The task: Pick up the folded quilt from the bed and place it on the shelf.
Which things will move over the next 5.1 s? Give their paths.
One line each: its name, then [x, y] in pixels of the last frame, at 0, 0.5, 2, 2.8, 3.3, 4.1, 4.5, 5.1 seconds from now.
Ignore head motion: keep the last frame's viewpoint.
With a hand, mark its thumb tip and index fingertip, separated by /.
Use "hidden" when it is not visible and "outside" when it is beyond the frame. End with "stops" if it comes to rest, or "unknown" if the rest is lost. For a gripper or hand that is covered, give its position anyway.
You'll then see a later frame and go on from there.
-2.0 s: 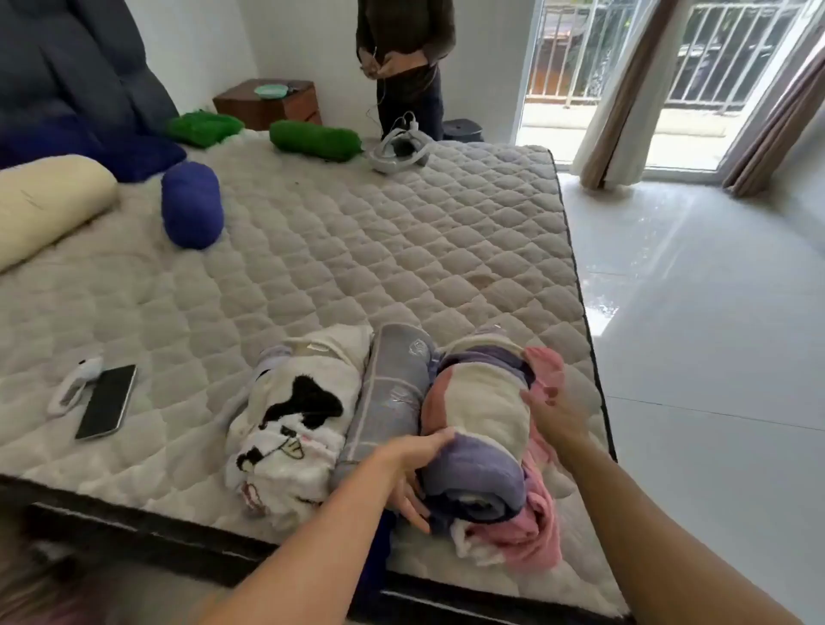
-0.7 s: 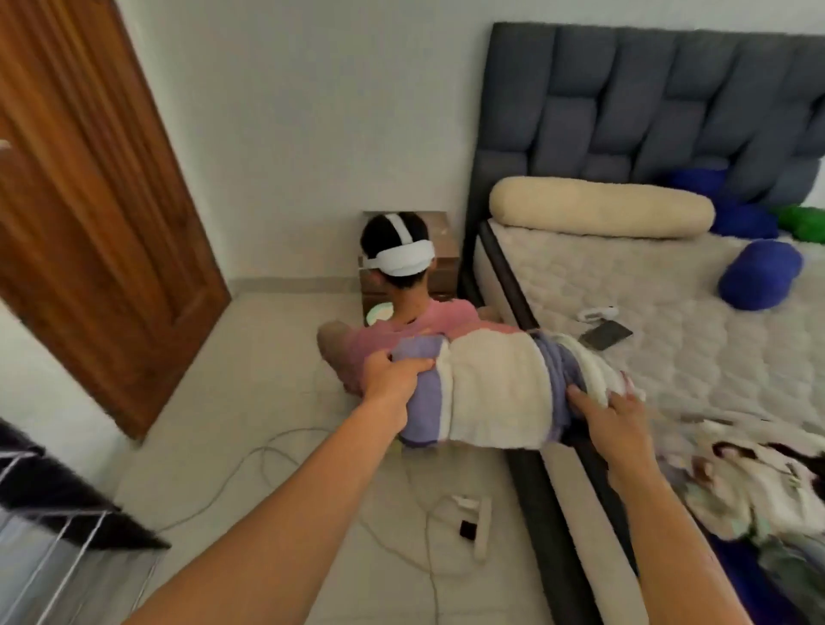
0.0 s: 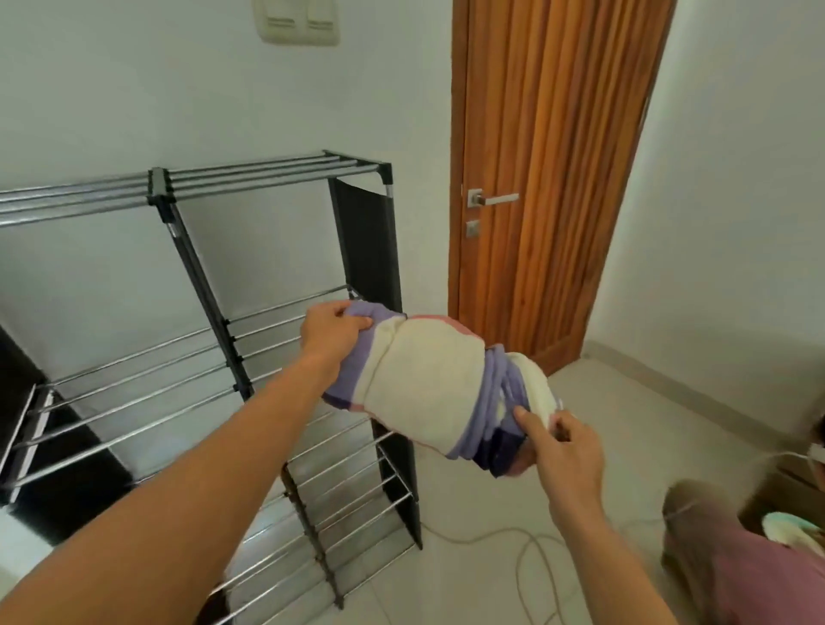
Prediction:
purple and cream striped rolled quilt: [438, 387] [350, 311] [327, 291] stops
left hand: [368, 314]/[369, 308] [311, 252]/[320, 250] [570, 461]/[571, 461] unknown
right hand: [515, 410]/[546, 446] [395, 334]/[400, 358] [660, 586]/[699, 597] unknown

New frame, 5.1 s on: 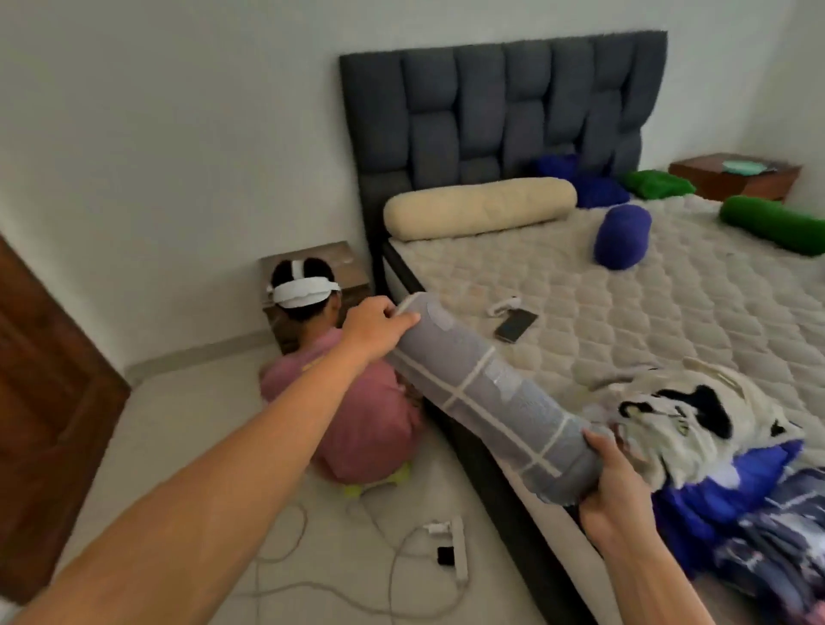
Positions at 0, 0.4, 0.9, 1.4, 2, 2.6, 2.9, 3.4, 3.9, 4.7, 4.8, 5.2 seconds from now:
gray checked rolled quilt: [492, 397] [10, 529] outside outside outside outside outside stops
white cow-print rolled quilt: [690, 419] [690, 419] [690, 419] [690, 419] [690, 419] [690, 419] [690, 419] [690, 419] [690, 419] [704, 423] [698, 424] [681, 395]
left hand: [419, 310]/[394, 327] outside unknown
right hand: [578, 431]/[585, 431] [169, 481]/[165, 485] outside outside outside outside outside [528, 554]/[525, 550] [736, 504]/[730, 499] [740, 367]/[760, 378] [734, 365]/[746, 390] [726, 355]/[729, 375]

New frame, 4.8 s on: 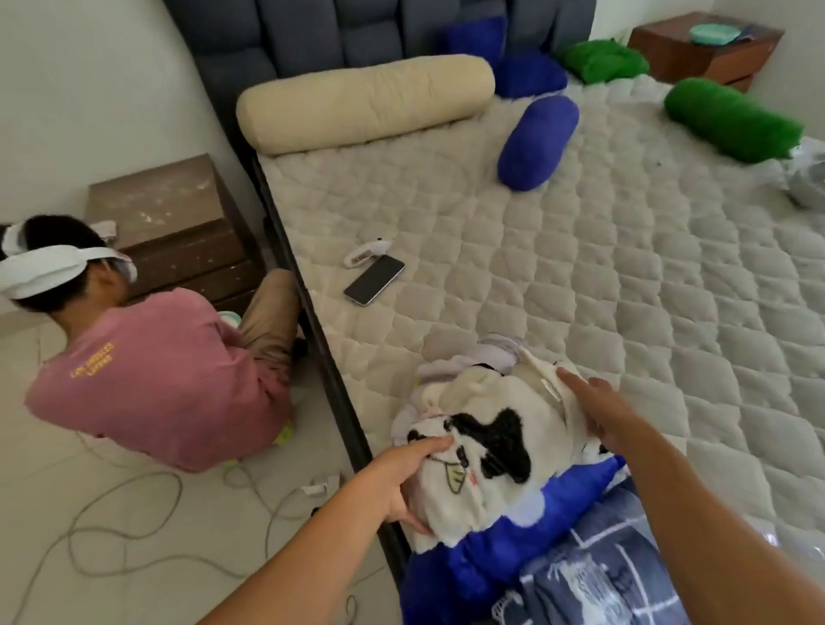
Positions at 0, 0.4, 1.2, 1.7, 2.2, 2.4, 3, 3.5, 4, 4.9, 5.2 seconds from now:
white cow-print rolled quilt: [496, 445] [466, 422] outside hidden hidden hidden hidden hidden hidden hidden hidden
left hand: [465, 448]/[436, 464] [410, 415]/[399, 431] unknown
right hand: [556, 362]/[582, 377] [533, 362]/[548, 376] outside unknown

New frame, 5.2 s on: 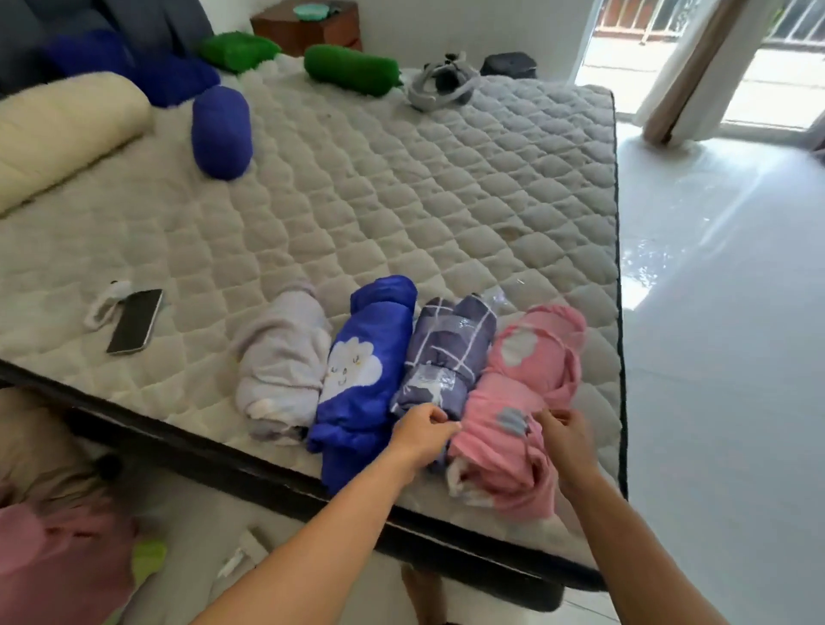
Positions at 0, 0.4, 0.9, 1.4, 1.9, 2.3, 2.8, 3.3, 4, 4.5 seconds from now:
pink rolled quilt: [518, 406] [517, 395] [529, 399] [474, 311] [67, 565] hidden hidden hidden hidden hidden
left hand: [462, 426]/[453, 423] [533, 352]/[521, 324] [512, 349]/[502, 353] [426, 279]/[426, 288] outside unknown
right hand: [530, 413]/[534, 421] [516, 447]/[505, 469] [548, 453]/[548, 438] [545, 341]/[540, 336] [171, 463]/[172, 445] outside unknown

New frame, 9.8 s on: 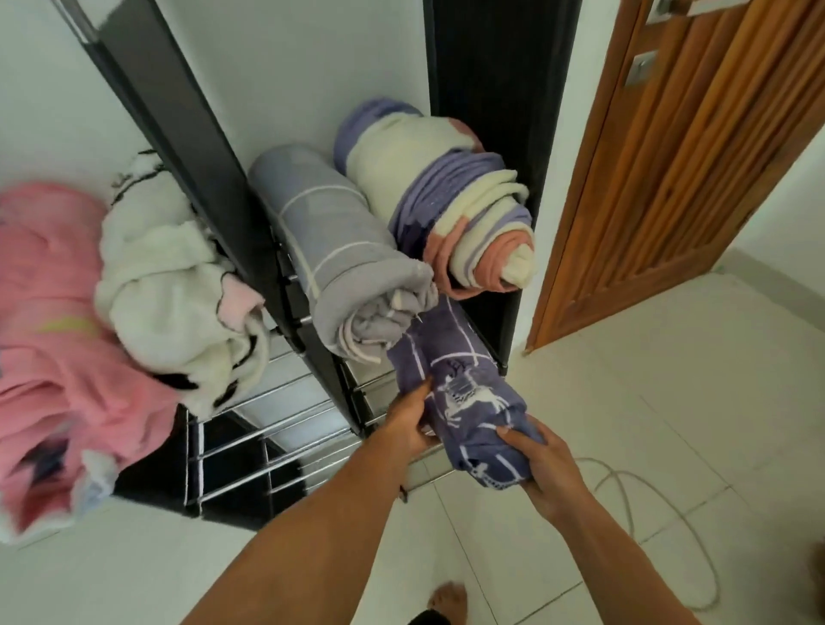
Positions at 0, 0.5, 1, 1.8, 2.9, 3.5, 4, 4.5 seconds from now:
dark purple checked rolled quilt: [462, 393] [467, 362] [461, 353] [456, 345] stops
left hand: [446, 377]/[447, 391] [455, 359]/[440, 358] [442, 360]/[436, 344] [659, 573]/[653, 566] unknown
right hand: [498, 431]/[500, 416] [497, 386]/[513, 380] [473, 383]/[499, 364] outside unknown

